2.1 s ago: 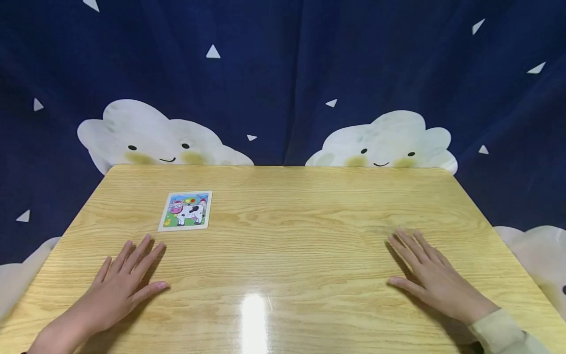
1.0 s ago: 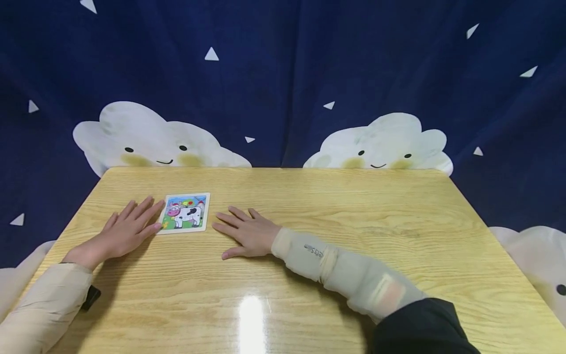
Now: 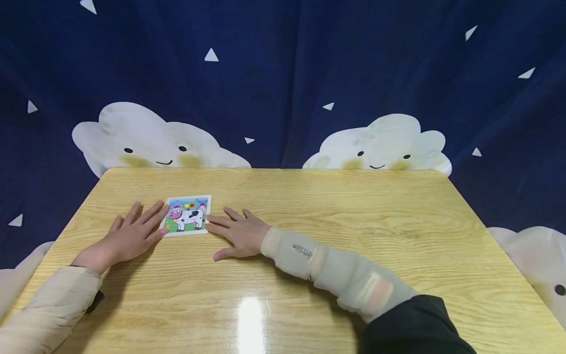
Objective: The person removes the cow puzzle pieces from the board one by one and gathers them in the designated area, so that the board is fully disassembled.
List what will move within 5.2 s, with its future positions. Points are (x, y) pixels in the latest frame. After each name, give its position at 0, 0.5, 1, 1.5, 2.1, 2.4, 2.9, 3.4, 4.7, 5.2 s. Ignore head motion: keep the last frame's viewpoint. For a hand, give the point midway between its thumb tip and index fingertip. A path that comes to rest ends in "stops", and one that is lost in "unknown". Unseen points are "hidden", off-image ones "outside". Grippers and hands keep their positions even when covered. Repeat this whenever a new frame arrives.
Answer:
white square cow puzzle board: (187, 215) (199, 223) (220, 233) (241, 242) (267, 254) (278, 261) (292, 270) (299, 279) stops
blue puzzle piece with cow's red cap: (176, 206) (189, 211) (209, 221) (229, 230) (255, 241) (265, 247) (278, 255) (283, 262) stops
blue puzzle piece with colorful balloons: (189, 205) (203, 210) (222, 220) (242, 228) (268, 239) (279, 245) (291, 253) (298, 261) hidden hidden
blue puzzle piece with windmill: (203, 205) (216, 210) (235, 220) (255, 229) (282, 240) (292, 246) (305, 253) (312, 262) hidden hidden
puzzle piece with pink cow snout: (174, 215) (188, 222) (208, 232) (228, 241) (254, 253) (265, 260) (278, 269) (284, 277) hidden hidden
white puzzle piece with yellow tab: (187, 214) (200, 222) (221, 232) (241, 241) (267, 253) (279, 260) (291, 269) (298, 278) hidden hidden
puzzle piece with black cow spot: (199, 214) (212, 221) (233, 232) (253, 241) (281, 253) (291, 260) (305, 268) (312, 277) hidden hidden
left hand: (171, 215) (185, 224) (205, 234) unknown

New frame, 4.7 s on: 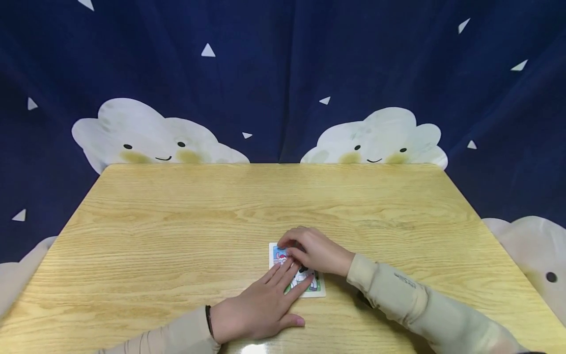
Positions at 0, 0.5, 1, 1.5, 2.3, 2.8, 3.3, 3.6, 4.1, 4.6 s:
blue puzzle piece with cow's red cap: (280, 254) (280, 254) (279, 253) (293, 241) (340, 234) stops
right hand: (285, 248) (278, 244) (277, 248) (289, 240) (337, 231) (338, 231) (328, 236) (306, 242) (294, 246) (290, 244)

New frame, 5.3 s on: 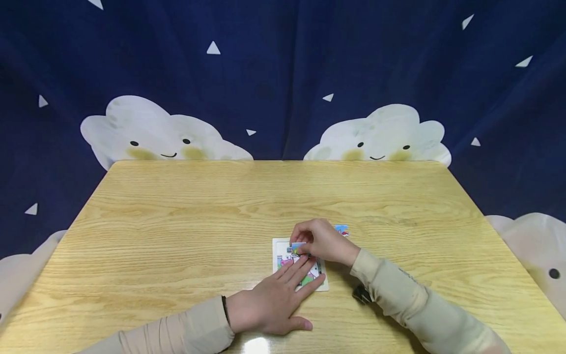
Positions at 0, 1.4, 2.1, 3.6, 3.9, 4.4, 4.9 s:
blue puzzle piece with colorful balloons: (297, 249) (363, 240) (376, 229) stops
right hand: (297, 248) (365, 240) (377, 227) (318, 241) stops

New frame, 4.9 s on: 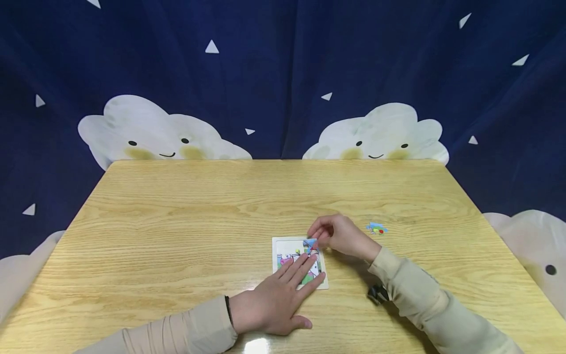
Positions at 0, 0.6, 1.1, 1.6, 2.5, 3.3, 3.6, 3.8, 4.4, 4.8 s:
blue puzzle piece with windmill: (310, 245) (316, 242) (345, 249) (380, 249) (410, 229) stops
right hand: (314, 242) (320, 242) (349, 246) (384, 246) (412, 226) (413, 230) (393, 243) (373, 248) (315, 251) (292, 253)

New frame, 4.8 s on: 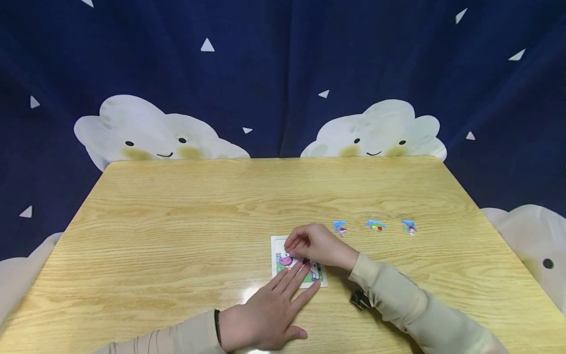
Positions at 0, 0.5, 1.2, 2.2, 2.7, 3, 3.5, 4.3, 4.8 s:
puzzle piece with pink cow snout: (285, 260) (285, 259) (285, 260) (338, 246) (349, 248) (349, 249) hidden hidden hidden
right hand: (290, 252) (289, 251) (288, 257) (342, 243) (352, 244) (352, 245) (336, 247) (298, 249) (298, 248)

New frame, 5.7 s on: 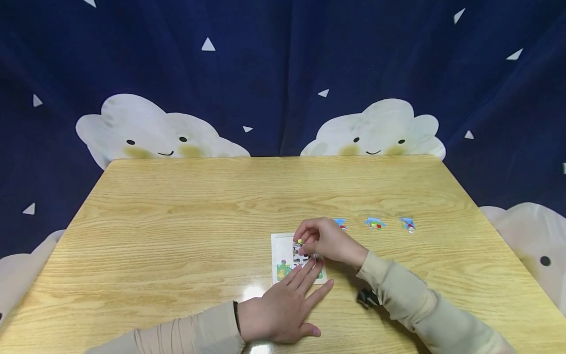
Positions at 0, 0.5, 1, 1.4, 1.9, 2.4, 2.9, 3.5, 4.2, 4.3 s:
white puzzle piece with yellow tab: (300, 250) (320, 253) (353, 257) (377, 249) (381, 246) stops
right hand: (299, 248) (321, 247) (351, 250) (375, 243) (380, 240) (380, 240) (356, 247) (320, 250) stops

